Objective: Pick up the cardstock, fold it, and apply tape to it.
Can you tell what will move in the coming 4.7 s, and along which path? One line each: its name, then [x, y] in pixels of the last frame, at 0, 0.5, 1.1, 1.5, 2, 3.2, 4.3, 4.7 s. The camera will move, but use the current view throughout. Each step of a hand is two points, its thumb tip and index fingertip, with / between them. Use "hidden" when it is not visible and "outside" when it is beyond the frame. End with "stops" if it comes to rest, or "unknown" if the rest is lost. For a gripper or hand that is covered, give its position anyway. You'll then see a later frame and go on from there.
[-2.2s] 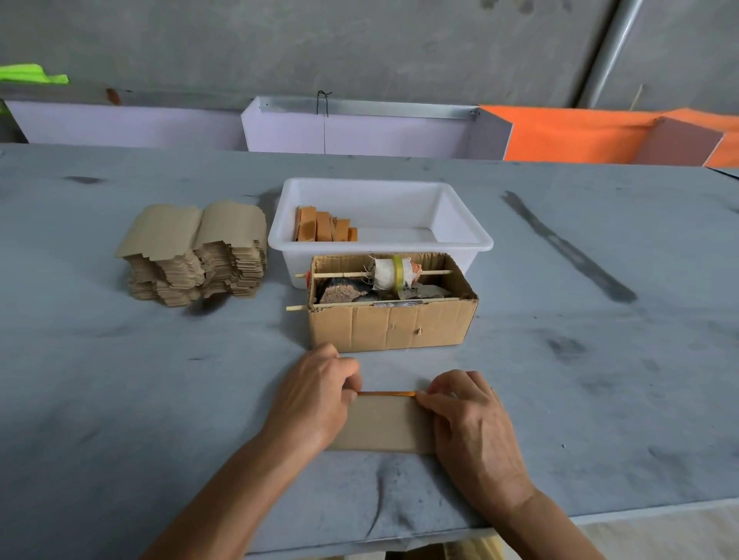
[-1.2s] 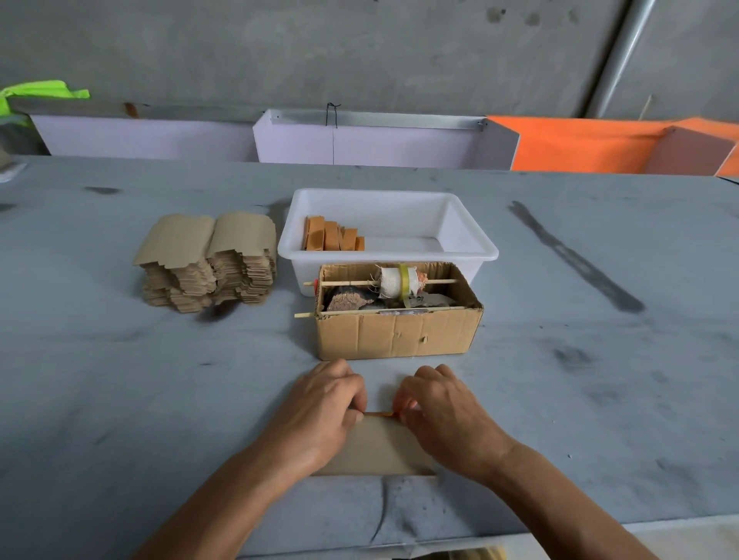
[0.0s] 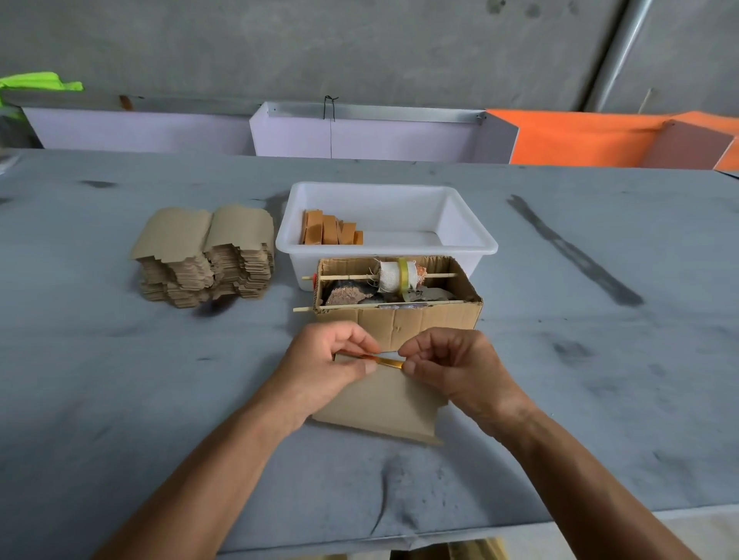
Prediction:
gold and brown cardstock box blank: [379, 400] [371, 376] [380, 389] [381, 383] [385, 387] [406, 338] stops
left hand: [374, 366]/[380, 354] [359, 350]/[364, 336] [370, 372]/[371, 356] [370, 361]/[372, 350] [370, 372]/[372, 355] [378, 341]/[377, 348] [372, 336]/[377, 340] [386, 345]/[380, 347]
right hand: [402, 364]/[399, 362] [412, 391]/[413, 360] [421, 401]/[416, 409] [421, 404]/[413, 397] [437, 384]/[433, 364] [447, 355]/[440, 351] [437, 352]/[431, 359] [431, 353]/[431, 357]

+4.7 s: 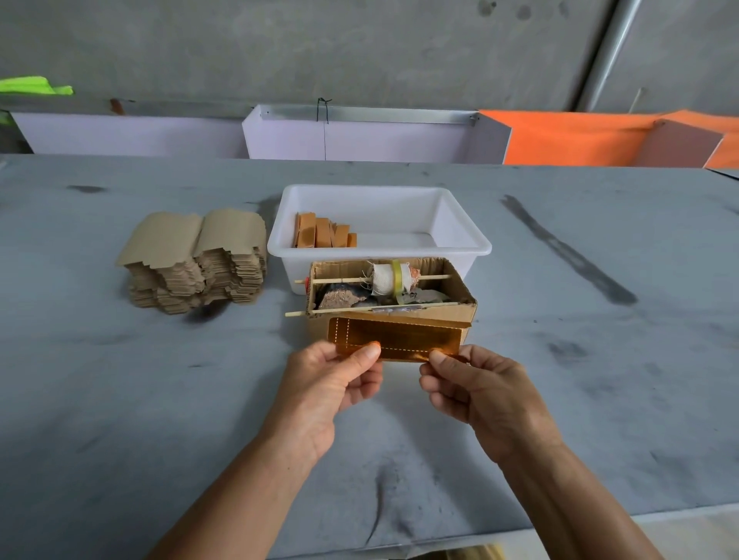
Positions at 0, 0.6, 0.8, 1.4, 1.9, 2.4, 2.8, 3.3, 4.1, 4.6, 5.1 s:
gold and brown cardstock box blank: [397, 338] [391, 343] [389, 346] [386, 344] [385, 349] [385, 355] [388, 353] [388, 373] [379, 384] [381, 378] [390, 363]
left hand: [380, 349]/[374, 351] [380, 360]/[377, 353] [378, 361]/[370, 348] [392, 360]/[376, 345] [371, 349]/[369, 357] [344, 348]/[365, 354] [350, 365]/[358, 349] [347, 406]/[370, 372] [364, 400]/[361, 370] [371, 395]/[371, 369] [399, 390]/[386, 356]
right hand: [426, 356]/[426, 360] [422, 359]/[432, 361] [418, 357]/[431, 351] [417, 359]/[439, 329] [406, 374]/[400, 361] [427, 373]/[414, 365] [440, 368]/[449, 338] [439, 380]/[452, 362] [427, 395]/[433, 367] [422, 375]/[423, 378] [427, 360]/[433, 361]

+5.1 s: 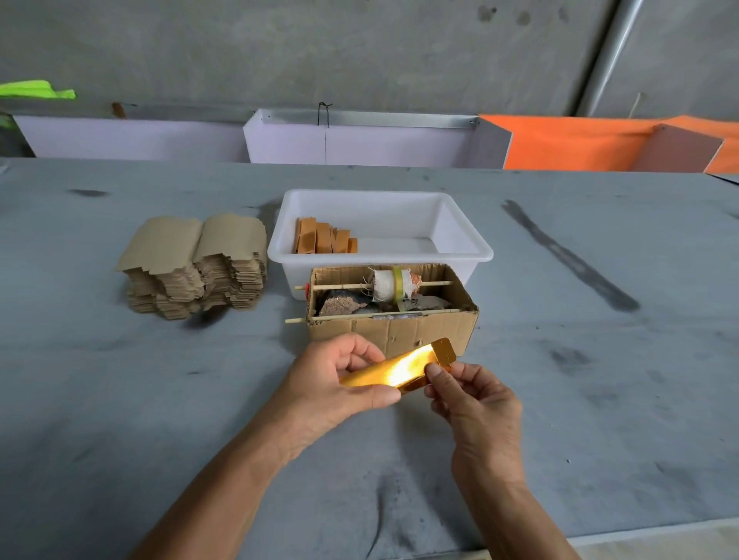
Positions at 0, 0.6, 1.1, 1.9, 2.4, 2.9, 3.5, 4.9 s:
gold and brown cardstock box blank: [391, 372] [394, 374] [393, 370] [386, 360] [377, 366] [378, 365] [374, 363] [361, 366]
left hand: [400, 400]/[387, 364] [383, 397]/[380, 365] [366, 389]/[359, 357] [385, 372]/[376, 371] [353, 359]/[351, 372] [320, 342]/[353, 365] [374, 372]/[369, 374] [365, 378]/[353, 370]
right hand: [428, 368]/[434, 369] [408, 386]/[408, 382] [409, 375]/[417, 380] [388, 370]/[401, 369] [394, 374]/[399, 378] [416, 369]/[401, 376] [387, 376]/[391, 379] [426, 291]/[429, 303]

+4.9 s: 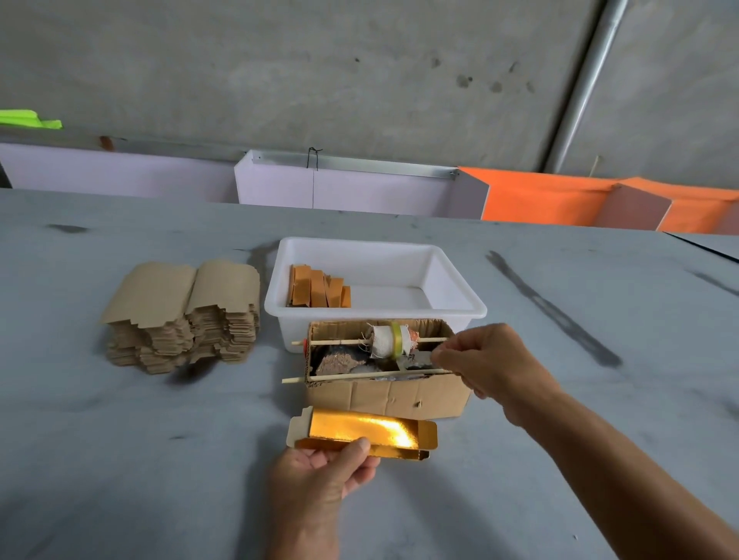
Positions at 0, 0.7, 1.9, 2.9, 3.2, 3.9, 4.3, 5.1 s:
gold and brown cardstock box blank: [363, 432] [360, 436] [362, 437] [359, 426] [358, 411] [361, 405] stops
left hand: [367, 446]/[354, 437] [363, 444]/[357, 442] [363, 446]/[358, 445] [361, 437]/[355, 433] [361, 420]/[356, 415] [362, 411]/[360, 419] stops
right hand: [428, 353]/[432, 366] [403, 371]/[418, 364] [403, 375]/[415, 367] [404, 371]/[416, 365] [404, 373]/[416, 365] [408, 374]/[418, 371] [403, 374]/[409, 371] [401, 385]/[410, 400]

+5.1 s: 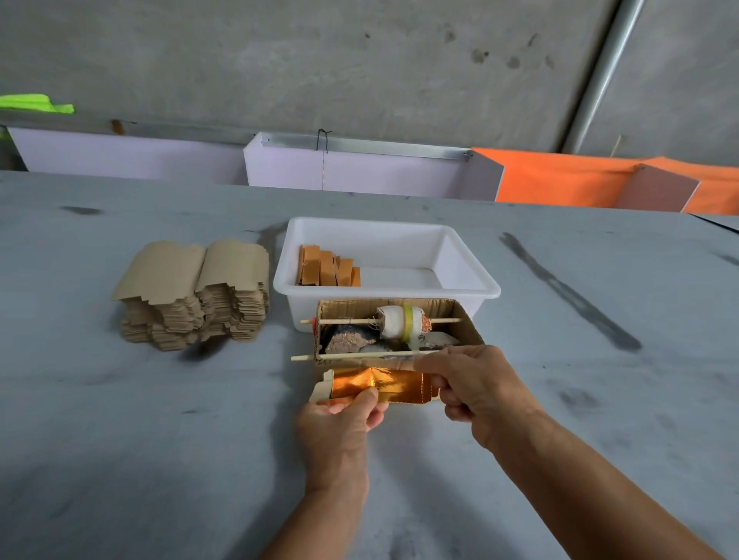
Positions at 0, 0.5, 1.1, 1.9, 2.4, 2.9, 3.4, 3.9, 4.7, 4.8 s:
gold and brown cardstock box blank: [375, 384] [374, 383] [370, 383] [387, 401] [393, 414] [394, 417] stops
left hand: [375, 389]/[367, 392] [375, 387]/[364, 386] [370, 388]/[365, 387] [393, 412]/[380, 404] [392, 421]/[387, 414] [395, 422]/[390, 418] stops
right hand: [411, 363]/[420, 377] [412, 372]/[420, 391] [419, 367]/[414, 388] [398, 432]/[388, 452] [400, 434]/[410, 476] [401, 438]/[418, 474] [399, 437]/[418, 478] [395, 443]/[411, 476] [394, 447]/[409, 470] [394, 445]/[406, 468]

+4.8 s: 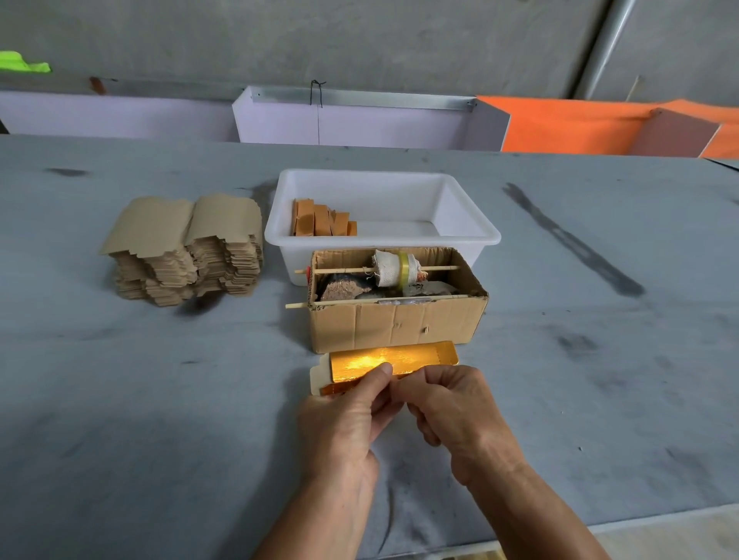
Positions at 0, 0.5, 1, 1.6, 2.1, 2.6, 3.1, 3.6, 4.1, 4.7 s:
gold and brown cardstock box blank: [386, 364] [381, 358] [384, 353] [386, 354] [399, 350] [405, 355] [409, 357] [409, 357] [410, 349] [403, 358]
left hand: [393, 370]/[382, 364] [383, 359]/[374, 355] [385, 350]/[367, 347] [386, 353]/[372, 351] [405, 347]/[396, 349] [377, 337]/[375, 350] [403, 359]/[393, 357] [373, 357]/[369, 358] [340, 332]/[352, 347] [408, 394]/[384, 345]
right hand: [390, 386]/[402, 407] [382, 379]/[393, 408] [381, 376]/[378, 385] [384, 374]/[381, 396] [395, 363]/[405, 399] [402, 369]/[411, 405] [411, 367]/[426, 397] [436, 351]/[437, 374] [456, 338]/[453, 351] [430, 334]/[439, 349]

